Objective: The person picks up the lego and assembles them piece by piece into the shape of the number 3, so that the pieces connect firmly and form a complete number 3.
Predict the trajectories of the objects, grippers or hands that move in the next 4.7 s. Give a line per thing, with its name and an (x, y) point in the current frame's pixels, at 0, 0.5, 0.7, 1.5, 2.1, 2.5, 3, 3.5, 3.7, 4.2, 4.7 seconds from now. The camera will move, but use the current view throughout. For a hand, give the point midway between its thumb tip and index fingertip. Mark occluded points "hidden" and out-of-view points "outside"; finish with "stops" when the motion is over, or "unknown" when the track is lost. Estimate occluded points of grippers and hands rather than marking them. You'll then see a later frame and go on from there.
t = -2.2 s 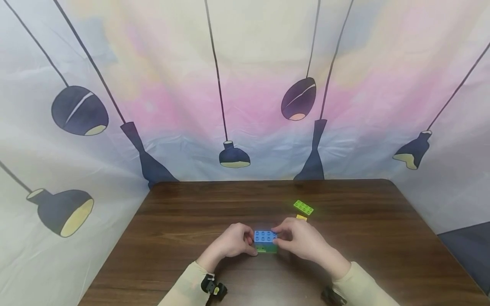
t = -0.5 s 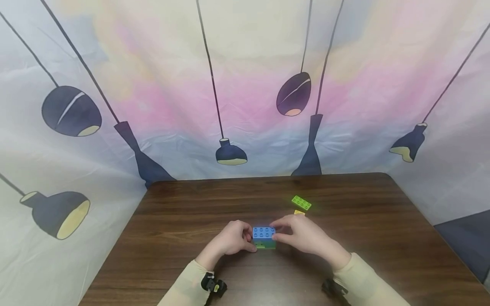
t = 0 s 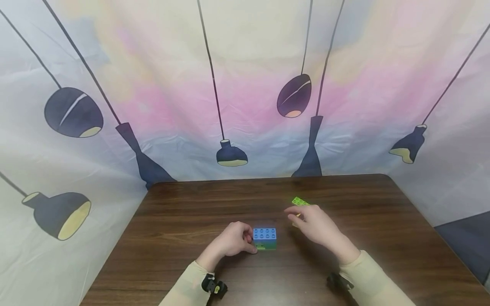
right hand: (281, 217) (285, 214) (286, 213) (290, 212) (297, 214) (296, 219) stops

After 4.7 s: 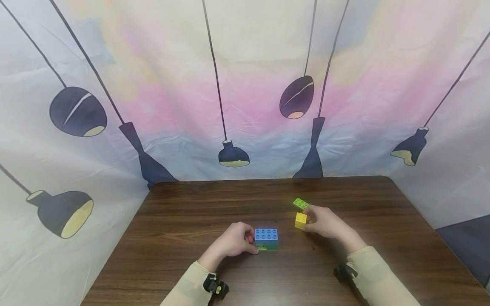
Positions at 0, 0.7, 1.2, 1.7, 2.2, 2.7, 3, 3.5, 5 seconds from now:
yellow square lego brick: (301, 221) (301, 221) (301, 220) (298, 220) (295, 220) (289, 219) (284, 219) (280, 220) (272, 229)
right hand: (298, 223) (298, 223) (298, 222) (296, 222) (293, 221) (287, 221) (282, 222) (276, 222) (268, 232)

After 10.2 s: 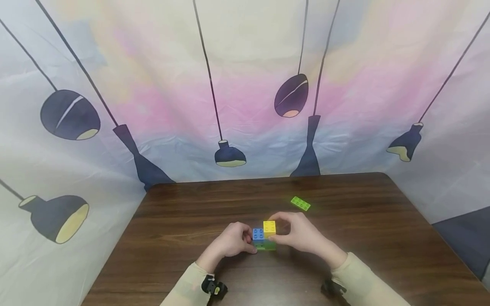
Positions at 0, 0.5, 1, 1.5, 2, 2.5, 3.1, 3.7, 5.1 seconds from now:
right hand: (263, 232) (262, 233) (262, 233) (262, 233) (264, 234) (282, 220) (298, 210) stops

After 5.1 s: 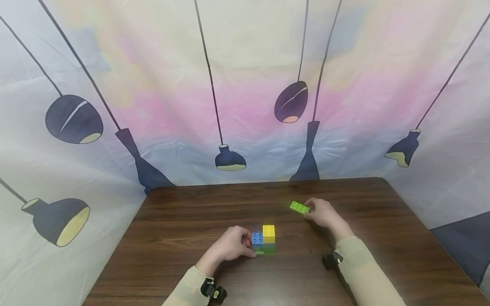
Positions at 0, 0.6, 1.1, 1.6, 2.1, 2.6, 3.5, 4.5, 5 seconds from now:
lime green flat lego plate: (300, 207) (301, 208) (301, 208) (301, 208) (300, 208) (295, 209) (291, 209) (276, 210) (273, 216)
right hand: (299, 211) (300, 212) (300, 213) (301, 213) (300, 213) (295, 213) (292, 212) (278, 215) (276, 218)

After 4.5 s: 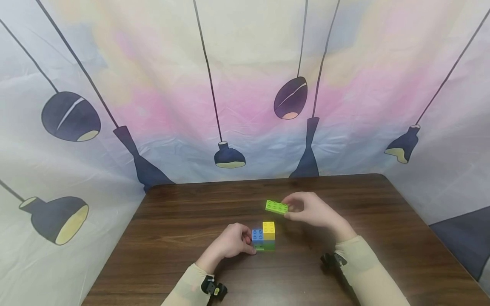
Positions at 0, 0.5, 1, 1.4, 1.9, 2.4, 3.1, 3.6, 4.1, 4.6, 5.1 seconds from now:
lime green flat lego plate: (276, 207) (273, 213) (271, 215) (268, 219) (263, 223) stops
right hand: (278, 212) (275, 215) (274, 218) (270, 222) (266, 225) (265, 226) stops

